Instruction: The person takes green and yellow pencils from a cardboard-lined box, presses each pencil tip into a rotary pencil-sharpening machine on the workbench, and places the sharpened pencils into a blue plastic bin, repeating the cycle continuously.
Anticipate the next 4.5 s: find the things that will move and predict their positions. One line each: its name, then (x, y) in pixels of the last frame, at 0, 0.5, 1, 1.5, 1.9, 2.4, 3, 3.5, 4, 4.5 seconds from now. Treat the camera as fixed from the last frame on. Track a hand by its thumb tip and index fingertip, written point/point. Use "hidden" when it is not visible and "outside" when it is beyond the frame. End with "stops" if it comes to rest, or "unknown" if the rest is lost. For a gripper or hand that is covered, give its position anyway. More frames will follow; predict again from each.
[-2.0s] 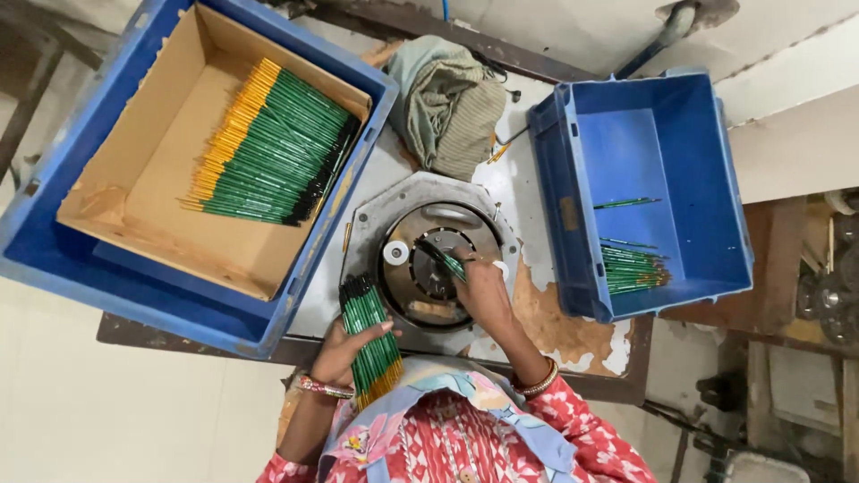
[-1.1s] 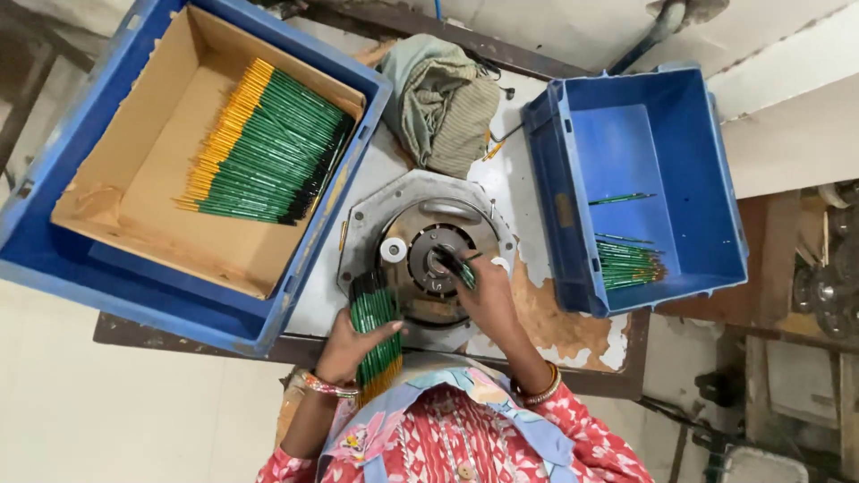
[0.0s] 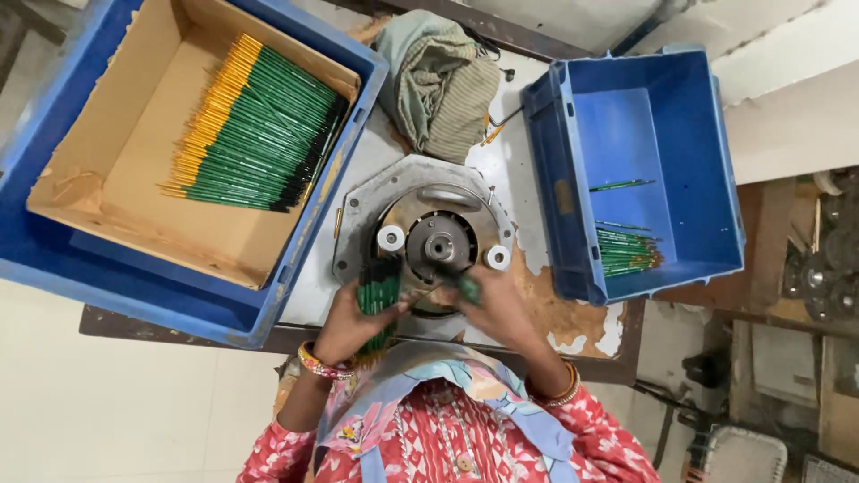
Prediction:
large bundle of green and yellow pencils: (377, 306) (371, 322) (380, 307) (379, 313) (393, 314) (393, 311) (369, 308) (371, 324) (369, 309) (360, 316)
small bunch of green and yellow pencils: (464, 286) (450, 250) (441, 250) (467, 261) (470, 255) (487, 254) (618, 263) (643, 225) (594, 197) (594, 197)
small bunch of green and yellow pencils: hidden hidden hidden hidden hidden hidden hidden hidden (500, 242) (461, 243)
left hand: (406, 314)/(407, 287) (382, 311)/(379, 293) (400, 298)/(392, 284) (398, 312)/(393, 301) (415, 313)/(406, 296) (420, 313)/(410, 294) (380, 291)/(375, 275) (388, 307)/(383, 297) (402, 315)/(399, 311) (376, 305)/(372, 295)
right hand: (440, 299)/(444, 279) (449, 264)/(448, 239) (458, 259)/(463, 239) (450, 265)/(458, 259) (439, 280)/(442, 282) (445, 268)/(434, 262) (531, 297)/(530, 267) (611, 243)/(610, 230) (501, 253)/(495, 262) (457, 242)/(460, 240)

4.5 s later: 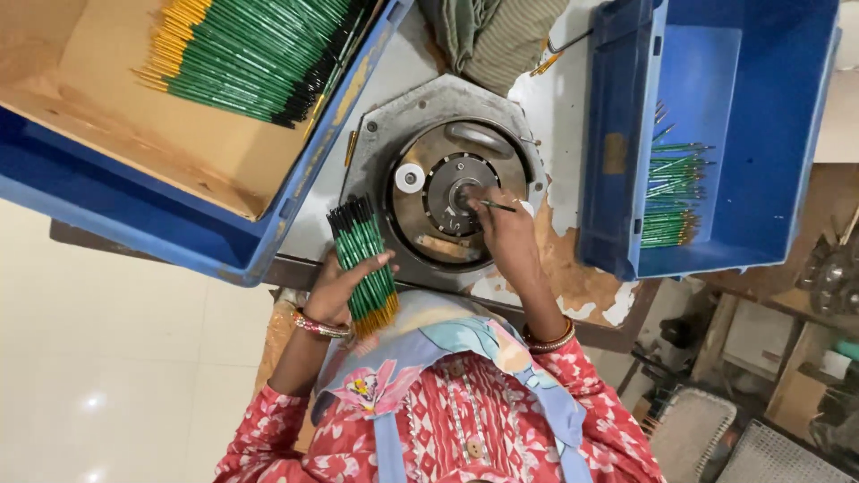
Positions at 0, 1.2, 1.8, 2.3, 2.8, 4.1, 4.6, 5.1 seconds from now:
large bundle of green and yellow pencils: (364, 266) (407, 264) (373, 265) (370, 273) (399, 265) (372, 266) (378, 281) (371, 268)
small bunch of green and yellow pencils: (489, 203) (451, 261) (514, 198) (479, 210) (455, 262) (512, 220) (502, 251) (481, 206)
left hand: (382, 257)/(379, 244) (421, 277)/(414, 245) (390, 258)/(390, 243) (400, 255)/(399, 248) (419, 272)/(415, 245) (398, 253)/(399, 249) (400, 274)/(401, 262) (386, 253)/(387, 242)
right hand: (484, 201)/(488, 199) (463, 264)/(467, 245) (474, 222)/(474, 210) (498, 222)/(495, 195) (462, 275)/(461, 256) (527, 219)/(535, 205) (472, 237)/(468, 231) (491, 221)/(487, 198)

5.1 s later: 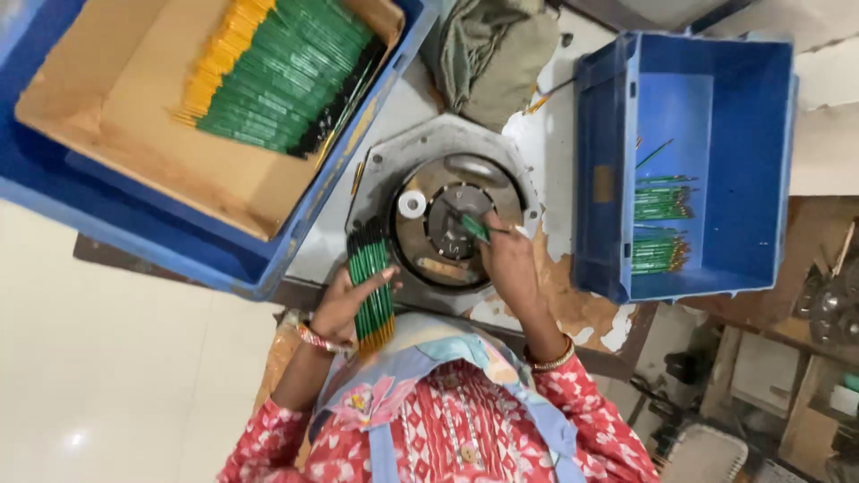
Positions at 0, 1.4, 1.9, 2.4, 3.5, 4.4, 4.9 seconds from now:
large bundle of green and yellow pencils: (370, 287) (380, 275) (384, 293) (376, 285) (382, 291) (397, 281) (371, 303)
small bunch of green and yellow pencils: (474, 227) (511, 233) (485, 261) (466, 224) (472, 263) (443, 277) (460, 230)
left hand: (385, 272)/(386, 262) (408, 281)/(406, 273) (403, 288)/(402, 270) (393, 274)/(393, 265) (401, 287)/(398, 275) (410, 292)/(408, 273) (394, 283)/(393, 276)
right hand: (483, 240)/(480, 219) (492, 254)/(492, 236) (466, 258)/(462, 242) (477, 242)/(479, 225) (458, 257)/(464, 240) (448, 276)/(455, 261) (471, 243)/(472, 223)

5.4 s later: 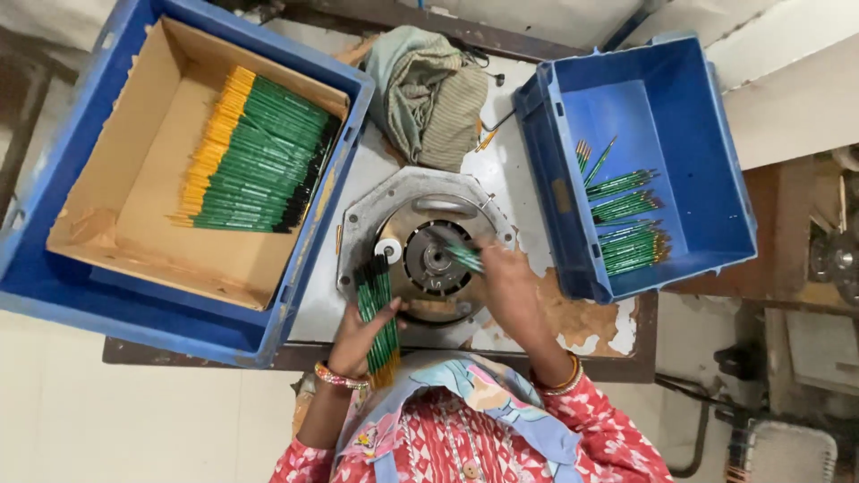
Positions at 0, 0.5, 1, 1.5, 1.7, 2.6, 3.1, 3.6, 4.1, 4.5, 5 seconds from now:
large bundle of green and yellow pencils: (377, 319) (377, 338) (365, 329) (375, 325) (369, 331) (368, 342) (367, 339) (380, 323) (367, 341) (374, 328) (367, 334)
small bunch of green and yellow pencils: (464, 255) (447, 281) (435, 259) (458, 282) (438, 264) (449, 276) (429, 266) (423, 305) (436, 267) (473, 281) (446, 271)
left hand: (402, 317)/(403, 305) (393, 322)/(387, 308) (385, 317)/(382, 306) (405, 324)/(407, 310) (381, 311)/(385, 303) (381, 324)/(383, 314) (385, 318)/(384, 307) (396, 329)/(392, 311) (379, 322)/(383, 316) (402, 329)/(404, 314) (384, 326)/(383, 315)
right hand: (464, 276)/(464, 257) (438, 287)/(440, 266) (452, 269)/(448, 247) (430, 305)/(437, 294) (453, 274)/(453, 252) (439, 286)/(434, 260) (449, 268)/(445, 250) (421, 315)/(422, 297) (450, 278)/(445, 255) (437, 301)/(443, 292) (443, 282)/(437, 260)

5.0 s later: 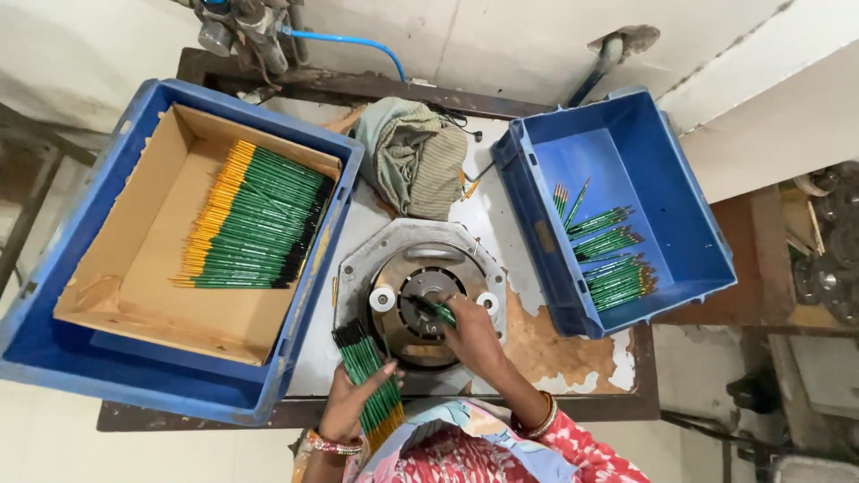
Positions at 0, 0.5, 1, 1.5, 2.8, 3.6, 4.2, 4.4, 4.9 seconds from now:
large bundle of green and yellow pencils: (368, 381) (371, 385) (376, 364) (364, 373) (369, 382) (366, 377) (376, 382) (364, 389) (267, 310)
small bunch of green and yellow pencils: (440, 313) (427, 311) (417, 350) (468, 302) (443, 309) (445, 302) (434, 305) (427, 307) (625, 252)
left hand: (384, 371)/(383, 361) (388, 358)/(389, 351) (396, 373)/(392, 355) (390, 361)/(392, 358) (385, 374)/(385, 364) (380, 373)/(382, 359) (395, 380)/(384, 342) (384, 369)/(384, 355) (309, 303)/(293, 274)
right hand: (439, 324)/(431, 302) (451, 322)/(443, 293) (413, 355)/(419, 333) (454, 317)/(458, 299) (441, 325)/(436, 305) (444, 318)/(441, 297) (450, 316)/(445, 292) (444, 316)/(439, 291) (611, 251)/(614, 244)

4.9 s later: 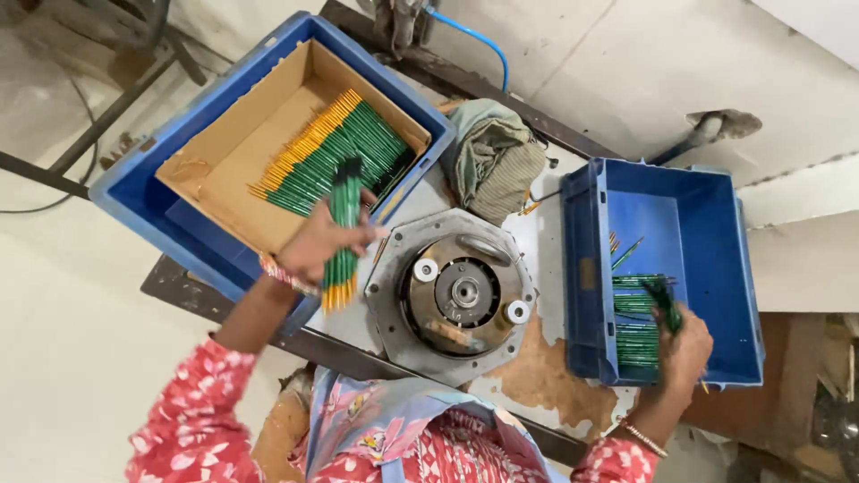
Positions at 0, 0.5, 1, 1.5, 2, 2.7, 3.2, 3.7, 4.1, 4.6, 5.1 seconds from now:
large bundle of green and yellow pencils: (344, 233) (316, 185) (285, 200) (279, 203) (340, 196) (429, 350) (404, 326) (392, 343) (420, 331) (394, 345) (413, 329)
small bunch of green and yellow pencils: (668, 313) (638, 340) (649, 338) stops
few green and yellow pencils: hidden hidden hidden hidden hidden hidden (509, 291) (489, 290) (462, 309) (484, 286) (534, 300)
left hand: (383, 241)/(375, 212) (332, 187)/(366, 157) (329, 203)/(330, 182) (310, 212)/(315, 191) (358, 175)/(359, 164) (452, 362)/(457, 325) (430, 321)/(423, 310) (414, 330)/(411, 320) (440, 347)/(446, 311) (414, 329)/(411, 309) (435, 329)/(430, 307)
right hand: (655, 308)/(660, 303) (632, 340)/(624, 322) (643, 322)/(648, 323) (651, 320)/(654, 323) (594, 299)/(592, 294) (432, 315)/(436, 286) (518, 298)/(510, 298) (486, 293)/(487, 291) (467, 320)/(474, 306) (483, 290)/(487, 283) (494, 307)/(489, 303)

